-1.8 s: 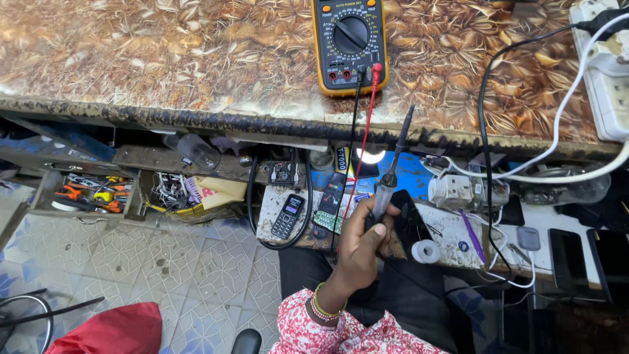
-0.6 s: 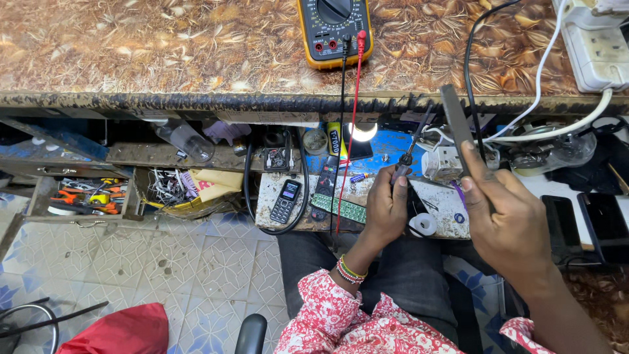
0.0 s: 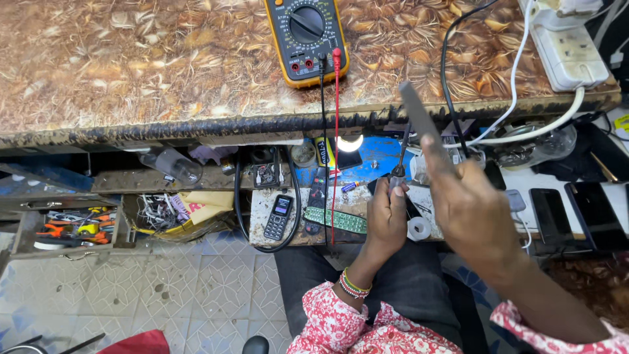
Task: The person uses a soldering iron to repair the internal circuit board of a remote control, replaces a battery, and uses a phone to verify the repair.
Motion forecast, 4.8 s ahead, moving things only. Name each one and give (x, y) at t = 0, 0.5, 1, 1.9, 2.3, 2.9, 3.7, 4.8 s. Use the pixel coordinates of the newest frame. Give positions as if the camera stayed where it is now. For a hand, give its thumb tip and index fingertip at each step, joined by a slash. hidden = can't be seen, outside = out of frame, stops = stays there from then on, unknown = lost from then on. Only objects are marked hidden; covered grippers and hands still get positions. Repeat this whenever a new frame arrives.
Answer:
soldering iron: (396, 181) (396, 179) (396, 175) (395, 181) (365, 222) (361, 240) (493, 264) (454, 265)
flat metal file: (430, 144) (447, 101) (450, 133) (432, 109) hidden hidden hidden hidden
white solder wire spool: (418, 228) (418, 228) (418, 228) (418, 228) (418, 228) (418, 228) (414, 225) (338, 257)
left hand: (398, 188)/(406, 187) (396, 187)/(398, 180) (392, 185)/(401, 190) (382, 176)/(391, 205) (354, 226)/(376, 236) (369, 245)/(365, 253) (417, 235)/(404, 221) (361, 253)/(356, 256)
right hand: (431, 175)/(425, 137) (441, 141)/(444, 103) (445, 171)/(448, 133) (430, 138)/(428, 96) unknown

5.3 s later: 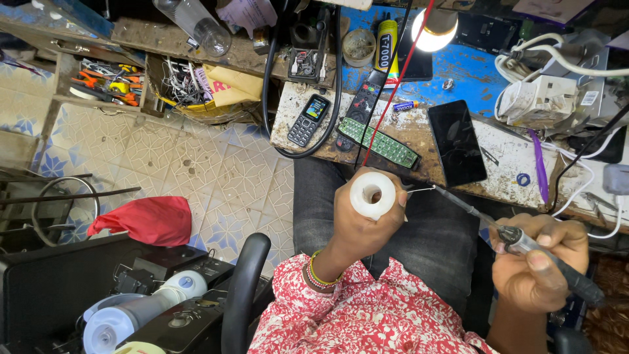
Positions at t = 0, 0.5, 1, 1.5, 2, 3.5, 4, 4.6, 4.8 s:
soldering iron: (521, 242) (521, 242) (522, 239) (587, 85) (488, 205) (464, 200) stops
white solder wire spool: (372, 195) (371, 195) (366, 194) (349, 196) (351, 194) (389, 175) stops
left hand: (406, 193)/(397, 191) (405, 193)/(396, 191) (399, 192)/(392, 192) (373, 197)/(380, 189) (374, 190)/(369, 190) (397, 170)/(397, 168) stops
right hand: (533, 255)/(544, 245) (533, 253)/(543, 245) (538, 248)/(542, 239) (582, 89)/(571, 96) (490, 217)/(500, 205) (468, 199)/(482, 201) stops

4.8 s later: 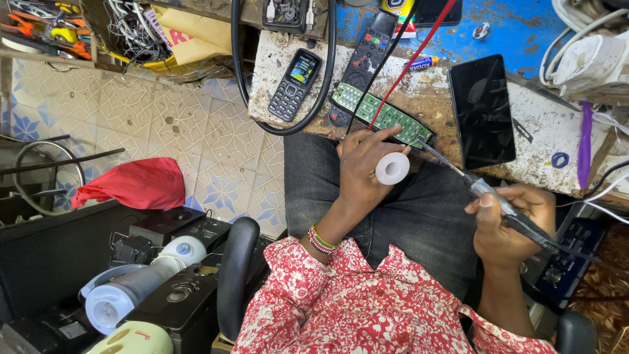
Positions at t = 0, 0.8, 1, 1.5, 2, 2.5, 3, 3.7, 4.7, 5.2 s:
soldering iron: (484, 192) (493, 197) (535, 209) (562, 223) (568, 226) (580, 238) (508, 210) (487, 210) (495, 204) (483, 196)
white solder wire spool: (392, 168) (391, 168) (403, 165) (432, 100) stops
small metal battery spring contact: hidden hidden hidden hidden hidden (432, 156) (420, 212) (398, 218) (382, 212) (379, 206)
left hand: (408, 154)/(406, 151) (406, 153)/(405, 151) (424, 146)/(418, 143) (460, 123)/(432, 60) (415, 85)/(420, 65) (428, 167)/(427, 135) (410, 217)/(413, 187) (427, 225)/(433, 204) (434, 212)/(431, 210) (428, 210)/(424, 207)
right hand: (491, 194)/(509, 195) (502, 200)/(518, 200) (550, 219)/(564, 215) (585, 241)/(597, 232) (589, 244)/(601, 236) (586, 264)/(606, 248) (440, 229)/(485, 230) (447, 220)/(464, 230) (448, 215)/(475, 224) (443, 212)/(463, 218)

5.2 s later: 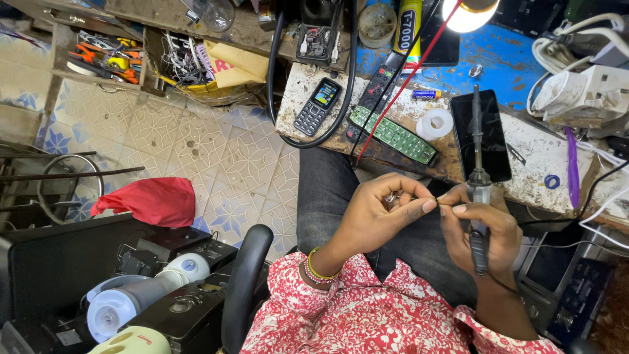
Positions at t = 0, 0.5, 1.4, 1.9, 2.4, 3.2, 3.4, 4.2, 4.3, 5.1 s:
soldering iron: (479, 192) (481, 189) (513, 217) (483, 216) (479, 215) (474, 210) (477, 211) stops
small metal battery spring contact: (390, 200) (394, 196) (395, 177) stops
left hand: (432, 203)/(429, 201) (431, 203)/(427, 202) (420, 167)/(418, 169) stops
right hand: (445, 208)/(463, 209) (447, 205)/(459, 209) (518, 233)/(535, 216) (487, 224)/(499, 222) (481, 221)/(489, 219) (477, 218)/(485, 216) (482, 220)/(493, 217) stops

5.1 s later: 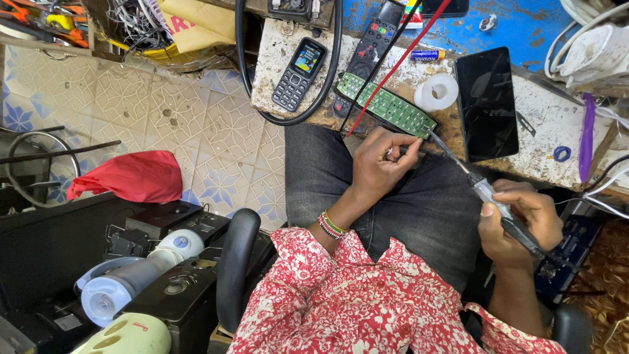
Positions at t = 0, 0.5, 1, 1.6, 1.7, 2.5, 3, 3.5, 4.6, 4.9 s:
soldering iron: (486, 192) (487, 191) (488, 192) (488, 191) (489, 190) (479, 198) (475, 195) stops
left hand: (418, 140)/(414, 141) (417, 140)/(414, 140) (413, 141)/(413, 142) (411, 129)/(406, 129) (410, 130)/(406, 129) (409, 133)/(405, 135) stops
right hand: (490, 202)/(503, 195) (492, 202)/(506, 196) (493, 204)/(508, 197) (495, 202)/(506, 197) (495, 202)/(507, 197) (485, 210)/(497, 203) (480, 207)/(491, 201) (473, 204)/(481, 198) (475, 206)/(484, 200) (476, 207)/(485, 201)

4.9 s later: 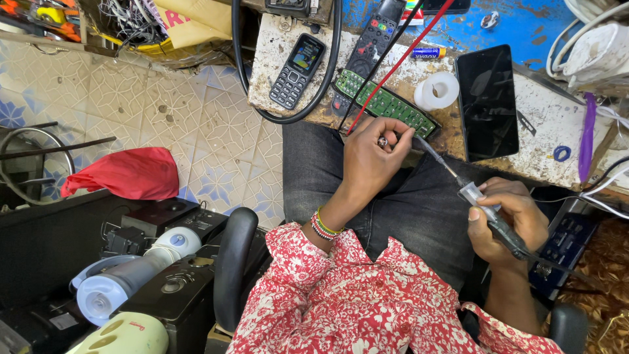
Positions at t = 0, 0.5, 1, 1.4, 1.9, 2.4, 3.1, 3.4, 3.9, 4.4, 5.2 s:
soldering iron: (473, 195) (474, 195) (484, 192) (485, 184) (477, 184) (474, 182) (478, 183) (478, 183) (481, 184) (477, 182) (476, 181)
small metal battery spring contact: (382, 141) (383, 143) (393, 124) stops
left hand: (410, 131)/(405, 133) (411, 130)/(408, 131) (421, 119)/(414, 118) (419, 116)/(411, 115) (416, 117)/(410, 116) (416, 117)/(411, 117) (416, 119)/(411, 118) stops
right hand: (476, 207)/(486, 201) (478, 208)/(486, 201) (490, 206)/(500, 200) (490, 198)/(503, 189) (479, 198)/(489, 191) stops

